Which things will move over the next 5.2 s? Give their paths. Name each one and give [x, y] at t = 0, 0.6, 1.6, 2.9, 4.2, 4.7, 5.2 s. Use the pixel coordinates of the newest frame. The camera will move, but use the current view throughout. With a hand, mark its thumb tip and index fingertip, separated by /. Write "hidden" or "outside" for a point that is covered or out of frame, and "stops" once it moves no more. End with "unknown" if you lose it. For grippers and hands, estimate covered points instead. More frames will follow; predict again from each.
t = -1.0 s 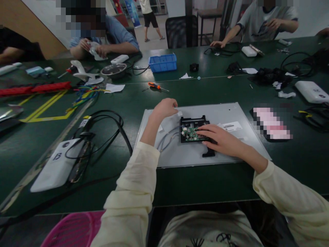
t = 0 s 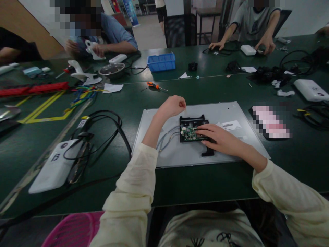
small white tape piece: [184, 112] [187, 118] [185, 116] hidden [185, 117] stops
small white tape piece: [219, 124] [219, 124] [219, 124] [220, 124] [211, 133] stops
left hand: [181, 109]/[185, 109] [184, 114]/[187, 115] [182, 114]/[184, 114] [185, 116]/[188, 115] [201, 135]/[208, 130] [204, 138]/[211, 135] [197, 129]/[202, 125]
right hand: [203, 143]/[195, 134] [203, 143]/[195, 134] [204, 143]/[195, 134] [221, 123]/[219, 118] [212, 131]/[209, 132] [213, 134]/[210, 132] [213, 129]/[213, 131]

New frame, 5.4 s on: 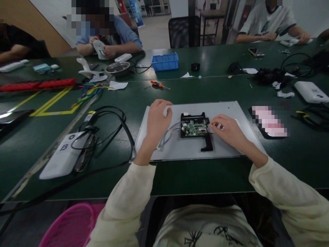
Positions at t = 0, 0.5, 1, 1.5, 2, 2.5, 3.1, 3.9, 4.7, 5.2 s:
long white tape strip: [158, 118] [159, 119] [162, 115] [167, 137] [170, 139] [174, 139] stops
left hand: [168, 110]/[173, 107] [157, 117]/[159, 110] [152, 111]/[155, 109] [163, 132]/[165, 132] [170, 135]/[171, 133] [170, 136]/[168, 137] [167, 136]/[167, 135] [179, 107]/[180, 105] [197, 121]/[195, 115] [197, 121]/[196, 117]
right hand: [213, 126]/[211, 128] [211, 129]/[208, 131] [209, 129]/[206, 128] [179, 159]/[171, 144] [173, 165]/[170, 147] [177, 163]/[172, 151] [181, 174]/[175, 155] [183, 158]/[178, 158] [186, 150]/[185, 151] [216, 125]/[213, 123]

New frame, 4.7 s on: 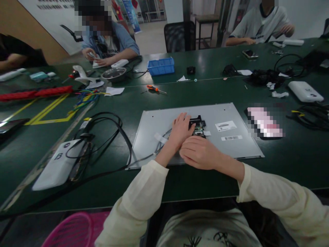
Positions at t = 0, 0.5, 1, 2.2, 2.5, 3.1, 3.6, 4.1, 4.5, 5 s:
long white tape strip: [161, 139] [161, 139] [161, 139] [161, 139] [161, 139] [161, 139] [161, 139] [164, 141] [154, 135] [151, 133]
small white tape piece: [207, 133] [207, 133] [215, 129] hidden hidden hidden hidden hidden hidden hidden
left hand: [193, 125]/[191, 118] [194, 125]/[192, 121] [194, 125]/[192, 121] [182, 111]/[187, 110] [182, 116]/[182, 114] [183, 118]/[186, 117] [177, 108]/[181, 107] [160, 130]/[157, 129] [147, 123]/[151, 124] [170, 123]/[172, 117]
right hand: [182, 156]/[182, 156] [212, 128]/[210, 126] [215, 128]/[215, 129] [201, 139]/[195, 137] [201, 140]/[194, 137] [201, 140]/[192, 136] [201, 140]/[192, 136] [201, 141]/[193, 136] [201, 141]/[192, 136] [201, 135]/[196, 125]

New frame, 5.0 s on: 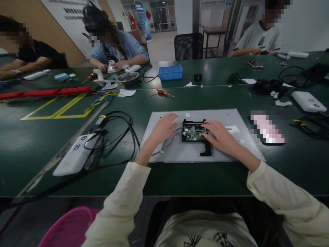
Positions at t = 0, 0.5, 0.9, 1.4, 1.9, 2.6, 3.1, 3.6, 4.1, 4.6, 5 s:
small white tape piece: hidden hidden hidden hidden hidden hidden hidden [222, 130] [219, 129] [216, 130] [214, 130]
left hand: [176, 124]/[178, 118] [186, 133]/[184, 119] [186, 134]/[184, 122] [186, 136]/[183, 122] [187, 118]/[188, 110] [185, 115]/[186, 107] [185, 122]/[188, 114] [166, 119]/[162, 114] [162, 122]/[157, 119] [161, 127]/[164, 120] [160, 125]/[165, 117]
right hand: [205, 136]/[200, 126] [202, 139]/[201, 124] [202, 142]/[202, 125] unknown

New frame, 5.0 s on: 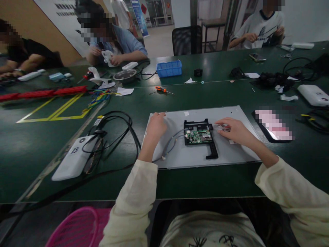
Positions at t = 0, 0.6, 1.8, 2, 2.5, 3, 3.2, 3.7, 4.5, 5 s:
small white tape piece: [187, 113] [187, 113] hidden hidden [190, 120] [190, 120] [191, 119] hidden hidden hidden
left hand: [161, 124]/[166, 116] [168, 120]/[170, 114] [186, 114]/[187, 113] [183, 112]/[185, 112] [189, 120]/[191, 121] stops
right hand: [220, 132]/[214, 125] [223, 128]/[219, 126] [206, 144]/[198, 134] [206, 144]/[199, 134] [206, 144]/[199, 134] [206, 144]/[198, 133] [204, 143]/[197, 133] stops

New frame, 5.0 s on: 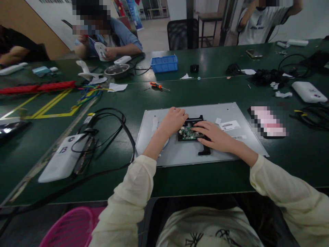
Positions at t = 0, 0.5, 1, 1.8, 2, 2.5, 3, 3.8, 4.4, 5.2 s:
long white tape strip: [155, 125] [155, 125] [155, 125] [155, 125] [155, 125] [155, 125] [155, 125] [153, 127] [156, 127] [162, 130]
small white tape piece: [218, 121] [218, 121] [218, 121] [209, 130] stops
left hand: [184, 119]/[185, 119] [181, 116]/[182, 117] [199, 127]/[201, 123] [201, 140]/[209, 126] [202, 140]/[211, 128] [202, 140]/[208, 132] [201, 140]/[208, 132] [155, 119]/[158, 112] [152, 119]/[154, 118] [157, 121]/[156, 119]
right hand: [199, 140]/[191, 130] [200, 136]/[193, 128] [219, 122]/[215, 118] [211, 130]/[211, 128] [209, 131]/[209, 129] [209, 131]/[208, 128] [210, 130]/[208, 131] [211, 128]/[208, 127] [210, 130]/[205, 130] [269, 117]/[267, 107]

